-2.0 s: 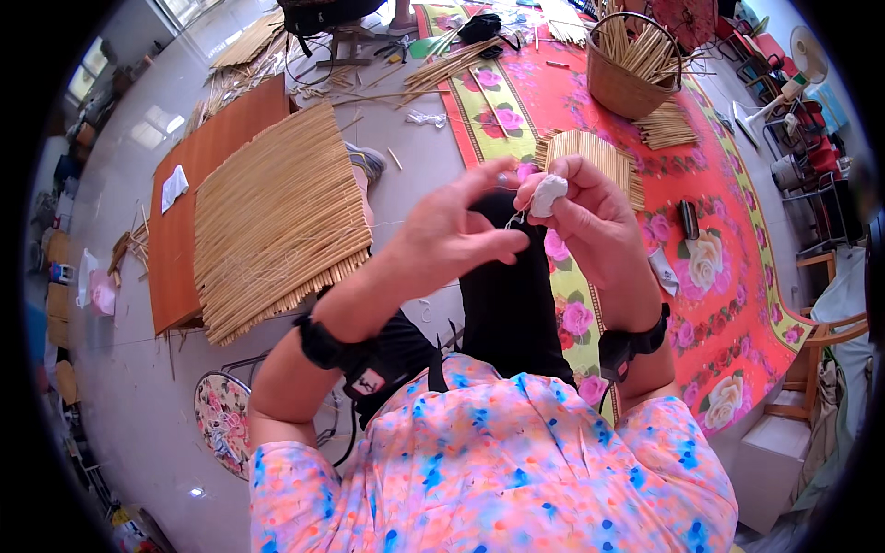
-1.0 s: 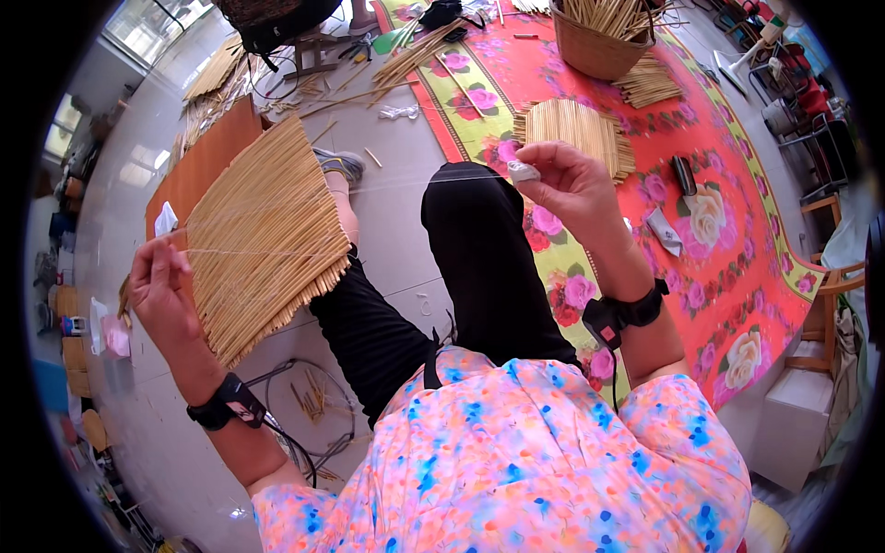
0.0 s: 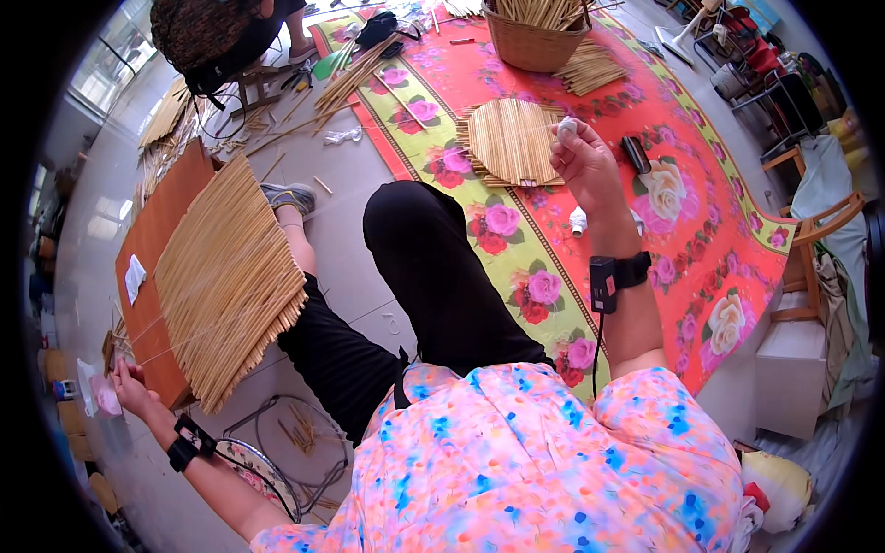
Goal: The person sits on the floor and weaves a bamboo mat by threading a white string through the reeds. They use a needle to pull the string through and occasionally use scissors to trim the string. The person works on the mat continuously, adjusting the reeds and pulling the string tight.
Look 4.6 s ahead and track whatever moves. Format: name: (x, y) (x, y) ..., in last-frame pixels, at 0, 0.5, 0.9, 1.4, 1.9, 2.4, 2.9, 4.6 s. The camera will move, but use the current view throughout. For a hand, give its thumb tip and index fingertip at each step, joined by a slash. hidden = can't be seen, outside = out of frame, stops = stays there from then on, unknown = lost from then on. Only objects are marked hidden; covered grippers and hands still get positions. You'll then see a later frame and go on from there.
small white ball of string: (567, 129) (472, 168) (436, 205) (474, 176) (540, 136) (560, 132) (548, 198) hidden
length of white string: (283, 229) (390, 198) (368, 225) (296, 229) (263, 233) (401, 205) (404, 211) (403, 214)
left hand: (119, 357)/(121, 354) (225, 254)/(208, 198) (320, 252)/(325, 250) (114, 324)/(117, 316) (101, 358)/(105, 361) (135, 327)/(121, 319) (153, 332)/(151, 332) (246, 374)/(243, 366)
right hand: (566, 133)/(566, 123) (477, 175)/(472, 160) (437, 218)/(423, 184) (477, 184)/(465, 164) (542, 138)/(536, 131) (559, 139)/(558, 132) (541, 202)/(540, 197) (458, 201)/(449, 195)

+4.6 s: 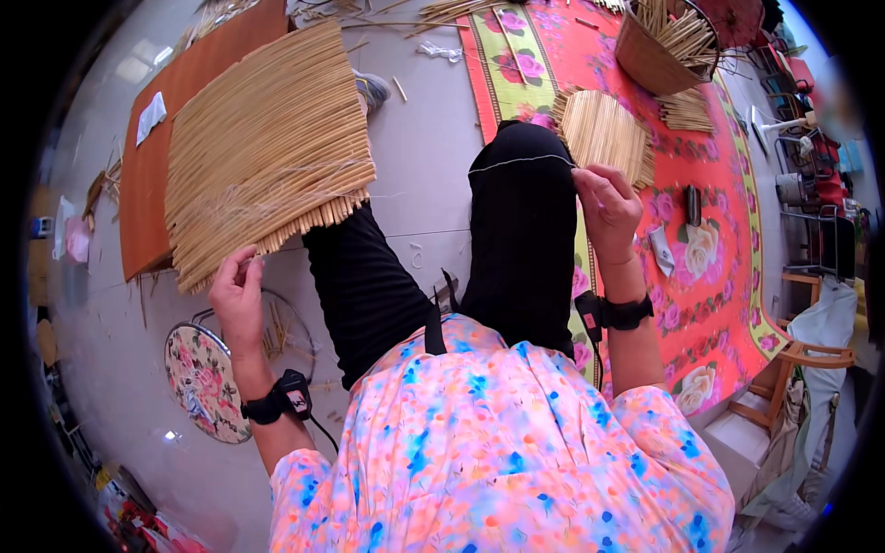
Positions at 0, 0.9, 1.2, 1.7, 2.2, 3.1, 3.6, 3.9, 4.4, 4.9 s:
length of white string: (523, 159) (414, 272) (404, 246) (300, 281) (270, 325) (290, 285) (280, 267) (379, 254) (298, 255) (384, 244)
thin metal needle: hidden hidden hidden hidden hidden (387, 269) (387, 250) (382, 247) (399, 213) (393, 250)
left hand: (254, 259)/(253, 248) (402, 277)/(420, 242) (399, 265)/(402, 243) (261, 288)/(256, 286) (228, 388)/(226, 386) (370, 280)/(370, 266) (370, 260)/(359, 226) (384, 267)/(365, 225) (392, 258)/(389, 247) (366, 242)/(371, 235)
right hand: (583, 177)/(581, 168) (434, 265)/(430, 266) (416, 244)/(419, 250) (420, 223)/(438, 243) (411, 255)/(412, 250) (395, 272)/(396, 260) (406, 249)/(405, 242) (397, 246)/(385, 246) (404, 232)/(400, 234) (399, 264)/(399, 260)

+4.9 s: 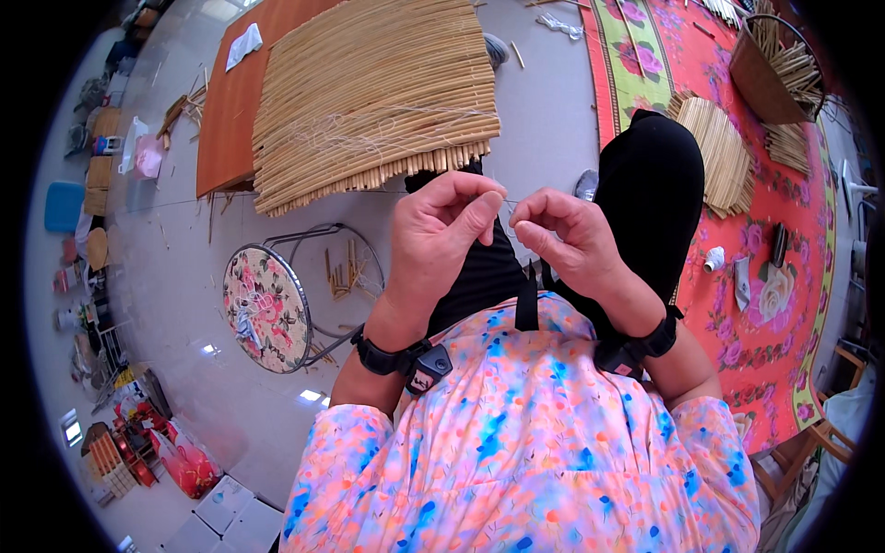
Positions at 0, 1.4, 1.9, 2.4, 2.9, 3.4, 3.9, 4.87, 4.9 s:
length of white string: (507, 202) (530, 201) (534, 205) (526, 202) (531, 204) (519, 198) (509, 211) (511, 200) (510, 199)
thin metal needle: (513, 210) hidden (555, 209) hidden hidden hidden hidden hidden hidden
left hand: (492, 195)/(497, 189) (527, 205)/(524, 212) (514, 200)/(514, 206) (525, 205)/(524, 213) (513, 202)/(512, 206) (515, 206)/(513, 211) (495, 203)/(497, 206) (502, 197)/(503, 194) (501, 196)/(501, 192)
right hand: (517, 226)/(517, 223) (529, 188)/(546, 193) (555, 168)/(549, 171) (526, 192)/(542, 195) (546, 179)/(549, 195) (528, 189)/(527, 181) (534, 182)/(529, 167) (503, 229)/(504, 224) (504, 228)/(505, 223)

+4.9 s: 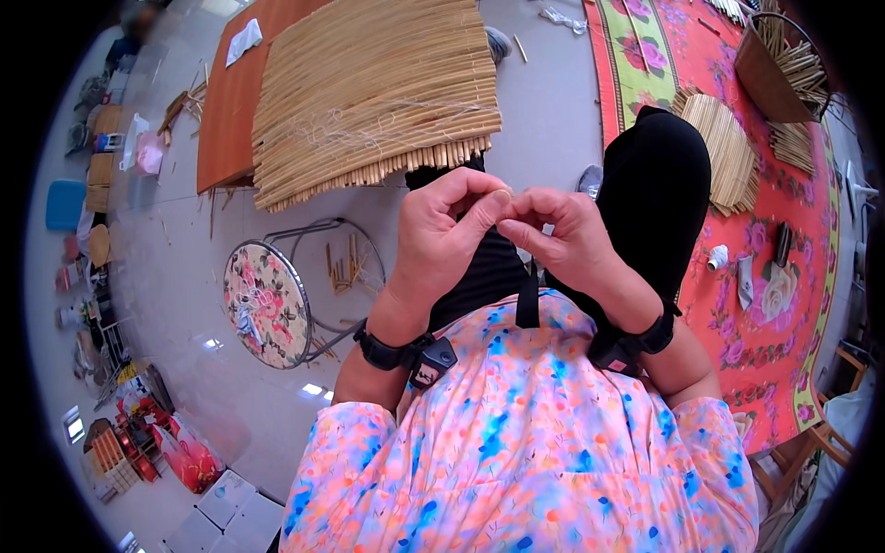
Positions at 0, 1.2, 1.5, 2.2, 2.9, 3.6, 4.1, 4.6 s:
length of white string: (512, 196) (522, 198) (524, 199) (530, 200) (511, 195) (515, 191) (518, 204) (521, 188)
left hand: (502, 193)/(503, 189) (512, 189)/(508, 190) (514, 192)/(510, 196) (524, 204)/(518, 206) (497, 190)/(497, 195) (512, 196)/(513, 203) (507, 189)/(506, 194) (516, 194)/(511, 198)
right hand: (505, 225)/(506, 220) (532, 188)/(529, 169) (531, 190)/(525, 170) (533, 187)/(542, 191) (693, 525)/(599, 539) (525, 192)/(526, 180) (551, 180)/(558, 165) (526, 190)/(522, 168)

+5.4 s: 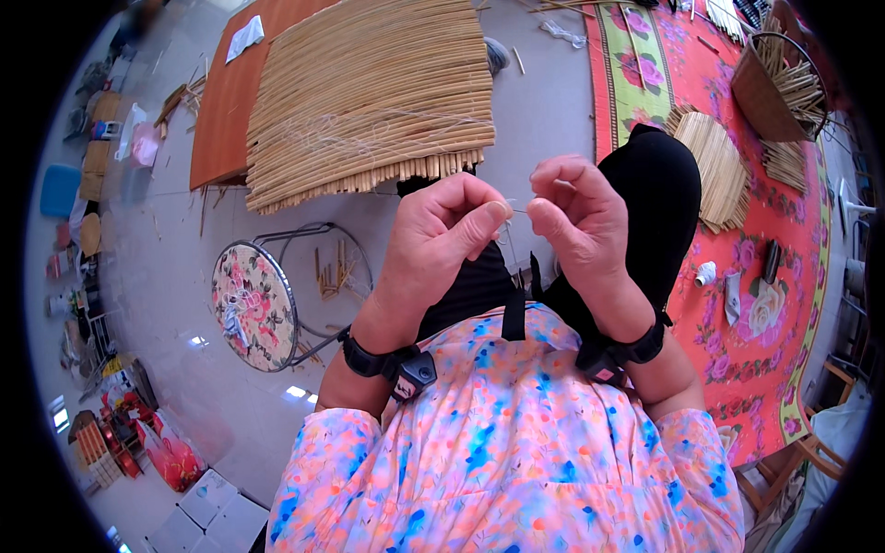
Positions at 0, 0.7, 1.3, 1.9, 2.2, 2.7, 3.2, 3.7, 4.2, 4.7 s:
length of white string: (519, 212) (520, 209) (524, 213) (512, 207) (517, 210) (495, 189) (508, 202) (516, 200) (517, 200) (476, 217)
thin metal needle: hidden hidden hidden hidden hidden (501, 211) (514, 194) stops
left hand: (501, 204)/(502, 212) (522, 216)/(516, 225) (503, 207)/(504, 214) (511, 211)/(511, 218) (499, 201)/(501, 210) (483, 188)/(482, 186) (497, 201)/(496, 201) stops
right hand: (525, 203)/(536, 188) (522, 198)/(538, 204) (540, 192)/(536, 188) (516, 206)/(518, 204) (521, 204)/(522, 198) (505, 224)/(508, 220) (510, 214)/(514, 212) stops

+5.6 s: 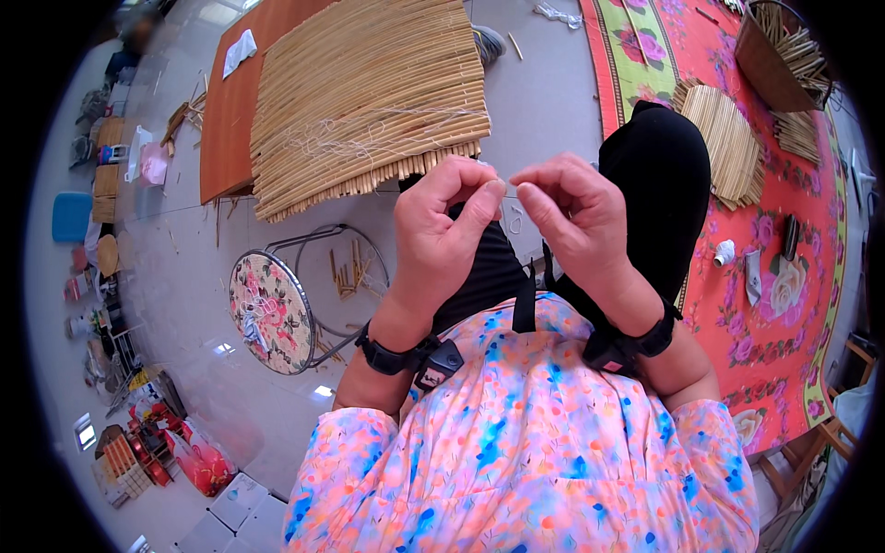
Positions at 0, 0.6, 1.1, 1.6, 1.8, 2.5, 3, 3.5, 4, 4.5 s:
length of white string: (506, 184) (514, 198) (522, 211) (516, 200) (518, 202) (524, 207) (526, 200) (503, 194) (513, 203) (518, 194)
thin metal needle: (503, 207) (510, 250) (510, 250) (509, 252) (510, 255) (515, 255) (513, 251) (496, 230) (514, 260) hidden
left hand: (497, 186)/(496, 189) (511, 205)/(512, 211) (511, 205)/(513, 211) (512, 205)/(513, 211) (513, 209)/(515, 214) (521, 215)/(515, 218) (513, 204)/(510, 210) (493, 189)/(496, 188) (514, 207)/(519, 211) (513, 199)/(513, 204)
right hand: (522, 193)/(520, 184) (521, 194)/(518, 191) (529, 187)/(519, 187) (522, 195)/(519, 196) (524, 196)/(524, 200) (533, 199)/(531, 204) (530, 201)/(532, 205) (505, 224)/(509, 218) (525, 205)/(515, 201) (524, 193)/(526, 195)

